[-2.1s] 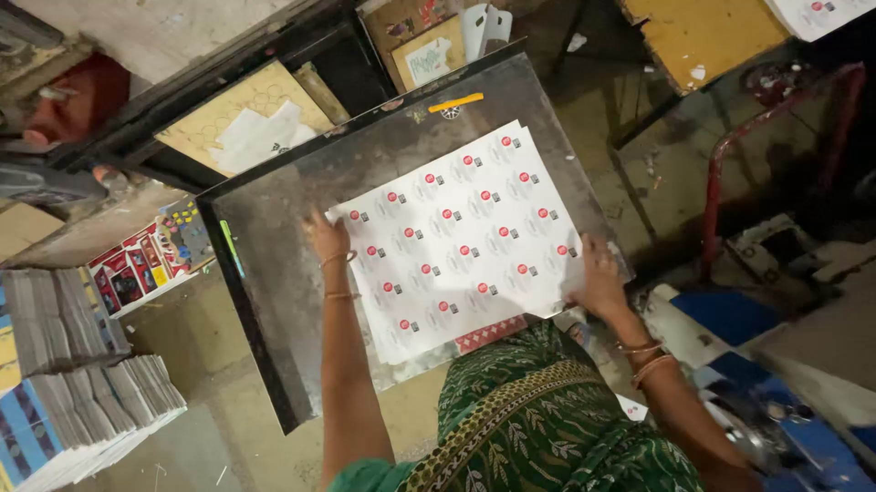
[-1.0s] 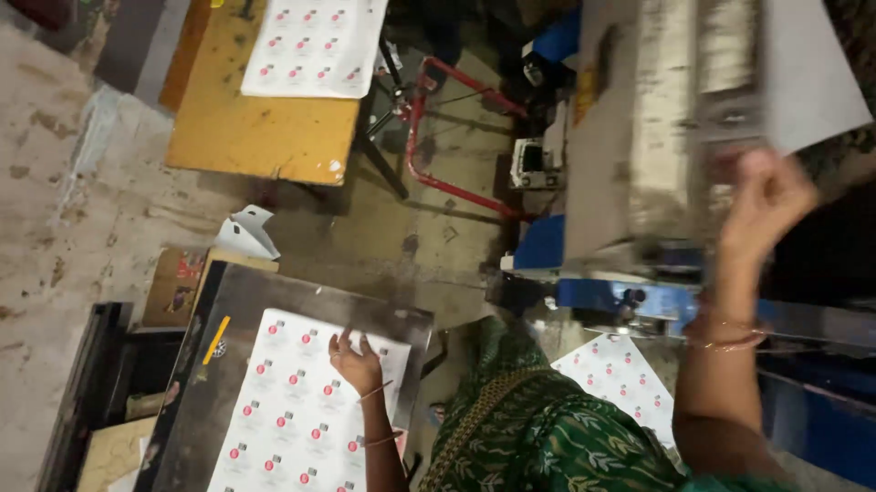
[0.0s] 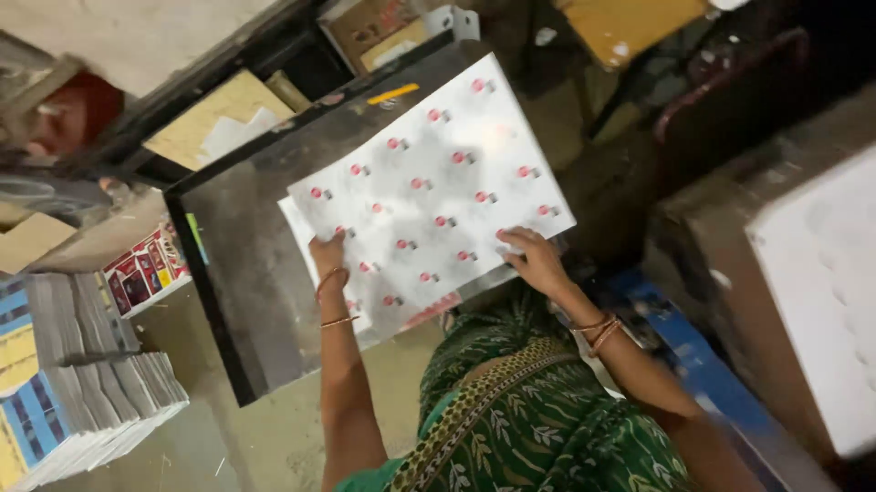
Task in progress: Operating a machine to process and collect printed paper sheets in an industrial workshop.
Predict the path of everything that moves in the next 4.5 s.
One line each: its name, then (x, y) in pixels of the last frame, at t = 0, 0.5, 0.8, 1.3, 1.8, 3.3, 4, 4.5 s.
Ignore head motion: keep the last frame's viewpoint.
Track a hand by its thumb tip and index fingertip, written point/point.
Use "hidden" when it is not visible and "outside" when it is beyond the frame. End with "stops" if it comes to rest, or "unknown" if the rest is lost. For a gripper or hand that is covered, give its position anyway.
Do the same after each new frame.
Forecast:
white sheet with red printed logos: (431, 202) (425, 223) (442, 220) (464, 220) (464, 220) hidden hidden hidden
white sheet with red printed logos: hidden hidden hidden hidden outside (381, 216) (405, 226) (412, 214)
left hand: (342, 229)/(330, 222) (320, 201)/(304, 184) (331, 191)/(332, 180) (436, 204)/(426, 186) (529, 219)/(526, 200) (274, 200)/(270, 207) (305, 199)/(304, 188) (306, 181)/(297, 171)
right hand: (502, 258)/(500, 239) (549, 279)/(559, 218) (549, 264)/(566, 234) (671, 281)/(670, 278) outside (473, 251)/(476, 229) (512, 268)/(526, 236) (474, 266)/(472, 238)

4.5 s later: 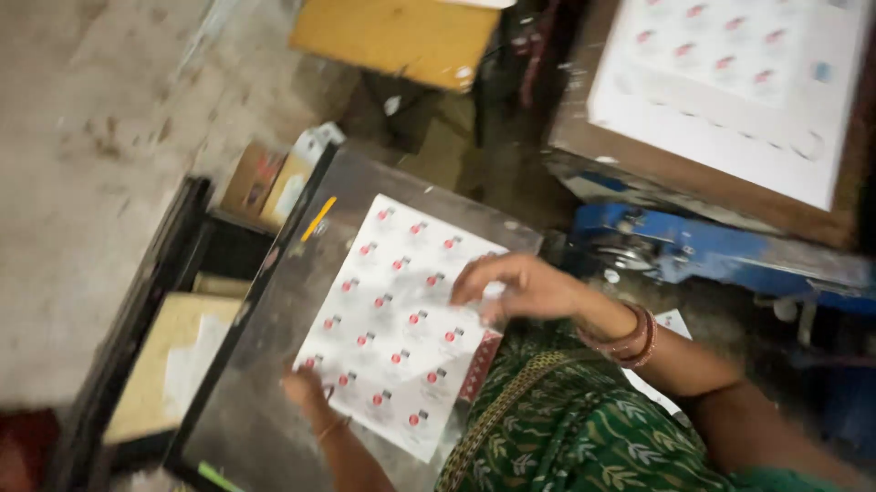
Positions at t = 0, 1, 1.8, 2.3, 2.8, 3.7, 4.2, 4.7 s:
white sheet with red printed logos: (714, 41) (714, 41) (714, 41) outside (438, 303) (425, 320) (420, 302) (420, 302)
left hand: (298, 361)/(285, 359) (420, 291)/(411, 284) (520, 223)/(512, 219) (562, 223)/(551, 215) (383, 383)/(382, 385) (334, 356)/(324, 361) (466, 258)/(452, 245) (540, 227)/(525, 214)
right hand: (480, 323)/(460, 303) (576, 273)/(569, 251) outside (643, 151)/(666, 132) (519, 280)/(507, 267) (539, 285)/(532, 247) (781, 148)/(791, 126) (704, 100)/(754, 87)

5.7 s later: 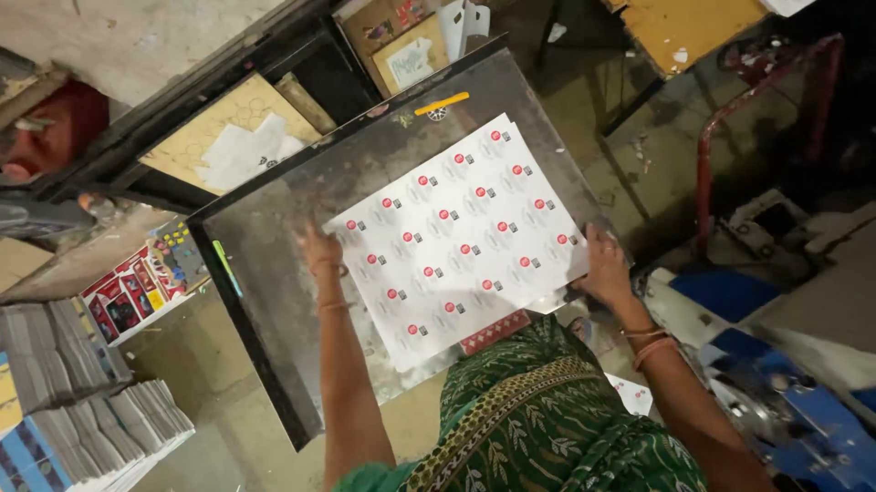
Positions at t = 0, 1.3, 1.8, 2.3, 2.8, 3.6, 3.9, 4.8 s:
white sheet with red printed logos: (454, 239) (487, 227) (487, 227) hidden hidden hidden hidden hidden
white sheet with red printed logos: hidden outside (832, 269) (478, 240) (476, 239) (571, 220) (571, 220) hidden
white sheet with red printed logos: hidden outside outside outside outside outside outside (467, 243)
left hand: (329, 229)/(311, 213) (577, 220)/(579, 202) (614, 264)/(620, 228) (396, 294)/(389, 290) (397, 302)/(383, 303) (546, 223)/(536, 207) (611, 235)/(609, 218) (351, 241)/(329, 233)
right hand: (568, 281)/(585, 225) outside (612, 265)/(620, 245) (554, 303)/(552, 262) (587, 275)/(601, 237) outside outside (565, 303)/(575, 254)

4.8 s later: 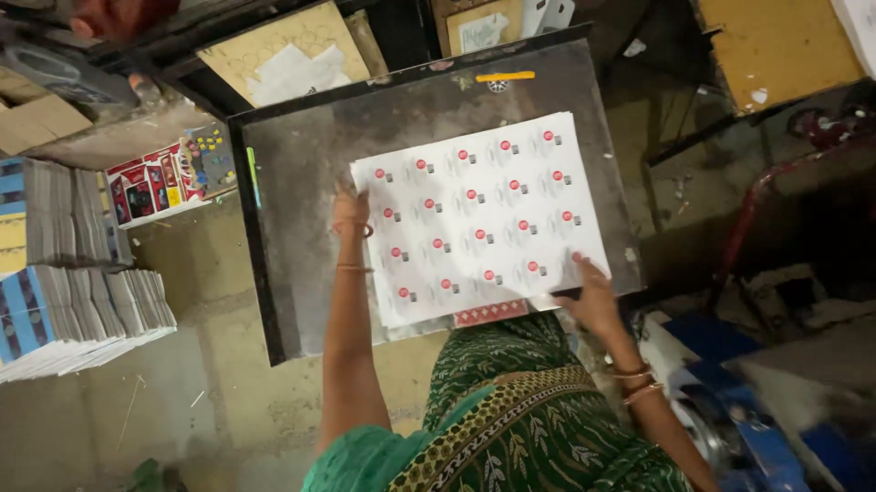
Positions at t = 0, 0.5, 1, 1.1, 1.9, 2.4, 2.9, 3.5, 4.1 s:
white sheet with red printed logos: (476, 219) (490, 222) (512, 205) (512, 205) (512, 205) hidden hidden hidden hidden
white sheet with red printed logos: hidden hidden hidden hidden (795, 231) (481, 202) (501, 203) (504, 189) (504, 189)
left hand: (364, 192)/(345, 180) (380, 171)/(383, 162) (556, 202)/(556, 179) (572, 203)/(575, 181) (631, 233)/(626, 218) (392, 200)/(390, 197) (395, 154)/(393, 146) (541, 182)/(543, 166) (610, 223)/(615, 209)
right hand: (557, 301)/(579, 254) (591, 289)/(617, 258) (724, 331)/(724, 329) (863, 385)/(846, 388) (652, 266)/(649, 258) (570, 282)/(574, 257) (597, 277)/(615, 243) outside outside

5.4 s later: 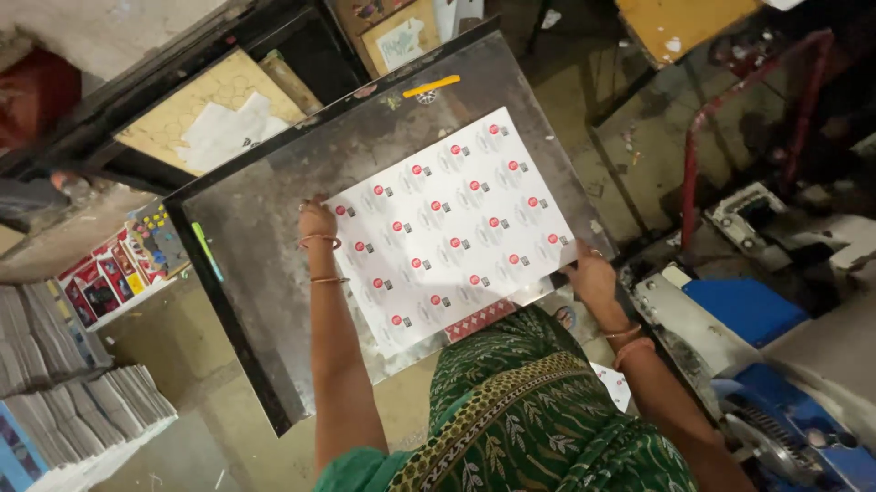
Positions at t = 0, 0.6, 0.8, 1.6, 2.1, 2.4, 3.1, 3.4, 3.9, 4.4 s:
white sheet with red printed logos: (449, 230) (436, 211) (436, 211) (436, 211) hidden hidden hidden hidden hidden hidden
white sheet with red printed logos: outside outside outside (603, 174) (455, 244) (465, 239) (534, 228) (534, 228) (534, 228) hidden
white sheet with red printed logos: hidden outside outside outside outside outside outside outside (706, 200) (457, 237)
left hand: (325, 206)/(323, 195) (514, 210)/(512, 191) (534, 201)/(533, 184) (459, 207)/(455, 212) (339, 244)/(315, 239) (338, 209)/(338, 200) (518, 212)/(518, 192) (555, 206)/(556, 185) (544, 193)/(539, 190) (349, 250)/(342, 248)
right hand: (561, 270)/(576, 241) (774, 284)/(771, 284) outside (551, 268)/(550, 242) (559, 282)/(569, 237) (576, 275)/(593, 238) (834, 295)/(826, 297) outside (600, 257)/(610, 232) (534, 280)/(533, 254)

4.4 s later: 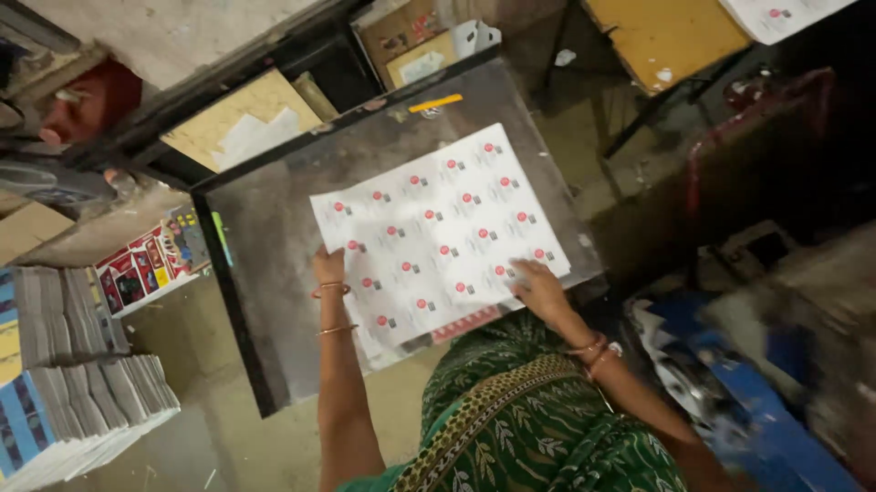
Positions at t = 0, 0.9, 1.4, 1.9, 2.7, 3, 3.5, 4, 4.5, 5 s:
white sheet with red printed logos: (435, 235) (470, 249) (563, 246) (563, 246) hidden hidden hidden hidden hidden hidden
white sheet with red printed logos: hidden hidden outside (869, 218) (432, 257) (460, 254) (511, 261) (511, 261) (511, 261) hidden
white sheet with red printed logos: hidden hidden outside outside hidden hidden hidden outside (754, 257) (457, 255)
left hand: (341, 246)/(334, 243) (369, 219)/(355, 205) (517, 219)/(517, 201) (585, 261)/(578, 235) (328, 241)/(310, 236) (352, 218)/(347, 212) (395, 225)/(381, 212) (542, 227)/(542, 208) (578, 213)/(571, 221) (354, 246)/(346, 248)
right hand: (514, 286)/(514, 260) (590, 287)/(609, 262) outside (703, 258)/(709, 247) (534, 301)/(543, 262) (567, 295)/(583, 264) (626, 311)/(637, 293) outside (627, 288)/(649, 262) (530, 311)/(530, 283)

